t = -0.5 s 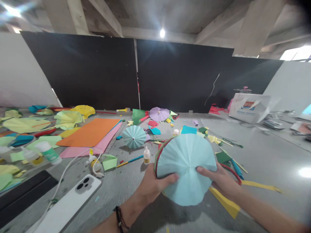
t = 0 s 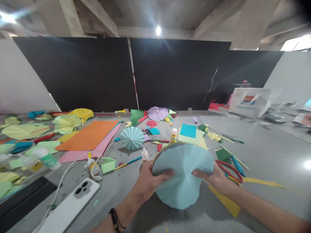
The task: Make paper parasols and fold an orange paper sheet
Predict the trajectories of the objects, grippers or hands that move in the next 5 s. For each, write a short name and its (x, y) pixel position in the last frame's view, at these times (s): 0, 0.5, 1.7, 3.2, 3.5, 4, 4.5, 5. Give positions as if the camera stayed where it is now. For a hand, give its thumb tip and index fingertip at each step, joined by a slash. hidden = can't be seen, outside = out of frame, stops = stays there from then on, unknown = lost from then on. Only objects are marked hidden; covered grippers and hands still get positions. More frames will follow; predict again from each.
small light blue paper parasol: (132, 138) (132, 138) (132, 138) (132, 138) (132, 138) (132, 138) (135, 136) (138, 123)
stack of pleated paper circles: (182, 173) (183, 175) (187, 183) (211, 83) (165, 117) (167, 124) stops
left hand: (174, 172)/(170, 166) (172, 166)/(159, 148) (172, 173)/(171, 166) (173, 173)/(177, 177) (177, 188)/(179, 192) (137, 147)/(139, 147) (132, 137)/(134, 139) (138, 127)/(137, 128)
right hand: (193, 170)/(192, 164) (196, 170)/(192, 165) (199, 174)/(191, 161) (210, 95)/(201, 95) (169, 112)/(168, 112) (184, 122)/(183, 119) (216, 147)/(210, 144) (221, 148)/(215, 148)

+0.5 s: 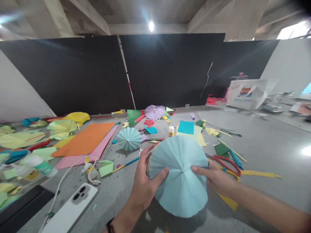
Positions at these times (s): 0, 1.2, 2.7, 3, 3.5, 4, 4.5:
small light blue paper parasol: (129, 139) (129, 139) (129, 139) (129, 139) (129, 139) (131, 137) (134, 124)
stack of pleated paper circles: (181, 173) (185, 181) (205, 77) (161, 116) (164, 122) stops
left hand: (168, 166)/(155, 148) (169, 172)/(168, 166) (170, 173)/(173, 176) (175, 187)/(177, 190) (131, 149)/(133, 148) (127, 139)/(130, 140) (133, 128)/(133, 129)
right hand: (192, 168)/(189, 163) (196, 172)/(188, 158) (205, 90)/(195, 91) (165, 110)/(164, 110) (180, 119)/(180, 117) (213, 142)/(207, 140) (218, 143)/(212, 144)

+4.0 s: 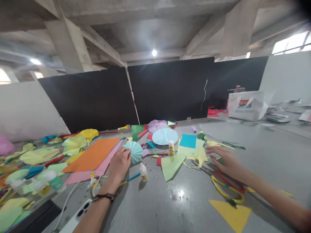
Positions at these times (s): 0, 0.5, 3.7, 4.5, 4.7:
small light blue paper parasol: (133, 152) (135, 139) (156, 142) stops
orange paper sheet: (95, 154) (95, 154) (205, 220) (213, 223) (215, 224)
left hand: (129, 154)/(131, 155) (134, 143)/(134, 144) outside (149, 226)/(158, 201) (135, 191)/(161, 190)
right hand: (210, 156)/(205, 154) (215, 156)/(210, 157) (205, 195)/(200, 196) unknown

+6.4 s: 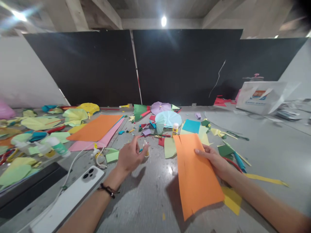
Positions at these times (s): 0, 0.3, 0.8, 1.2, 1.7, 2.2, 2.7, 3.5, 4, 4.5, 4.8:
orange paper sheet: (197, 173) (197, 175) (196, 174) (191, 183) (191, 185) (191, 184) (191, 184) (192, 189) (193, 189) (192, 189) (190, 191)
small white glue bottle: (146, 150) (142, 144) (139, 143) stops
left hand: (147, 145)/(143, 140) (147, 146)/(142, 150) (131, 140)/(134, 138) (174, 165)/(172, 168) (173, 167)/(170, 174) (174, 169)/(169, 176) (175, 170)/(169, 176) (175, 174)/(170, 180) (171, 164)/(169, 172) (168, 161)/(166, 171) (166, 161)/(166, 168)
right hand: (194, 150)/(189, 146) (194, 152)/(188, 148) (194, 151)/(189, 147) (185, 162)/(184, 156) (188, 166)/(182, 158) (189, 160)/(187, 158) (190, 164)/(188, 158) (191, 161)/(188, 163) (191, 160)/(188, 161) (191, 159)/(187, 162) (189, 162)/(186, 166)

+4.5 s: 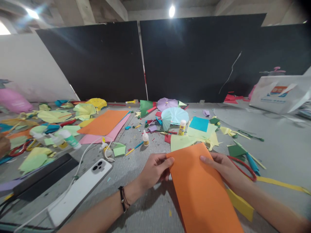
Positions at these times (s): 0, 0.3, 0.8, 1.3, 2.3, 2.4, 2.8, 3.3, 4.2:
left hand: (176, 158)/(173, 168) (174, 158)/(173, 165) (176, 160)/(173, 170) (175, 161)/(173, 171) (174, 158)/(167, 170) (174, 158)/(167, 170) (173, 159)/(167, 171) (174, 158)/(168, 171) (174, 157)/(168, 168)
right hand: (200, 157)/(196, 160) (199, 161)/(195, 164) (199, 158)/(196, 161) (199, 158)/(196, 160) (200, 157)/(197, 161) (200, 157)/(197, 160) (202, 157)/(198, 160) (203, 155)/(200, 159) (205, 149)/(203, 155)

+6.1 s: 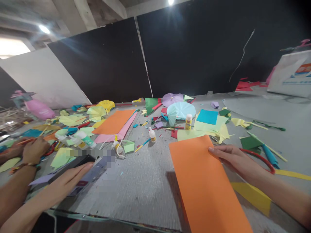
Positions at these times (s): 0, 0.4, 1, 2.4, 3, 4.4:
orange paper sheet: (204, 183) (204, 182) (201, 177) (189, 164) (191, 152) (197, 136)
white smartphone: (91, 175) (99, 182) stops
left hand: (78, 182)/(94, 169) (101, 181)/(107, 171) (148, 168)/(150, 161) (176, 149)/(174, 155) (181, 157)/(178, 160) (176, 155)/(170, 164)
right hand: (208, 150)/(210, 159) (208, 150)/(209, 157) (208, 148)/(209, 158) (205, 155)/(212, 169) (205, 149)/(206, 159) (207, 147)/(205, 153)

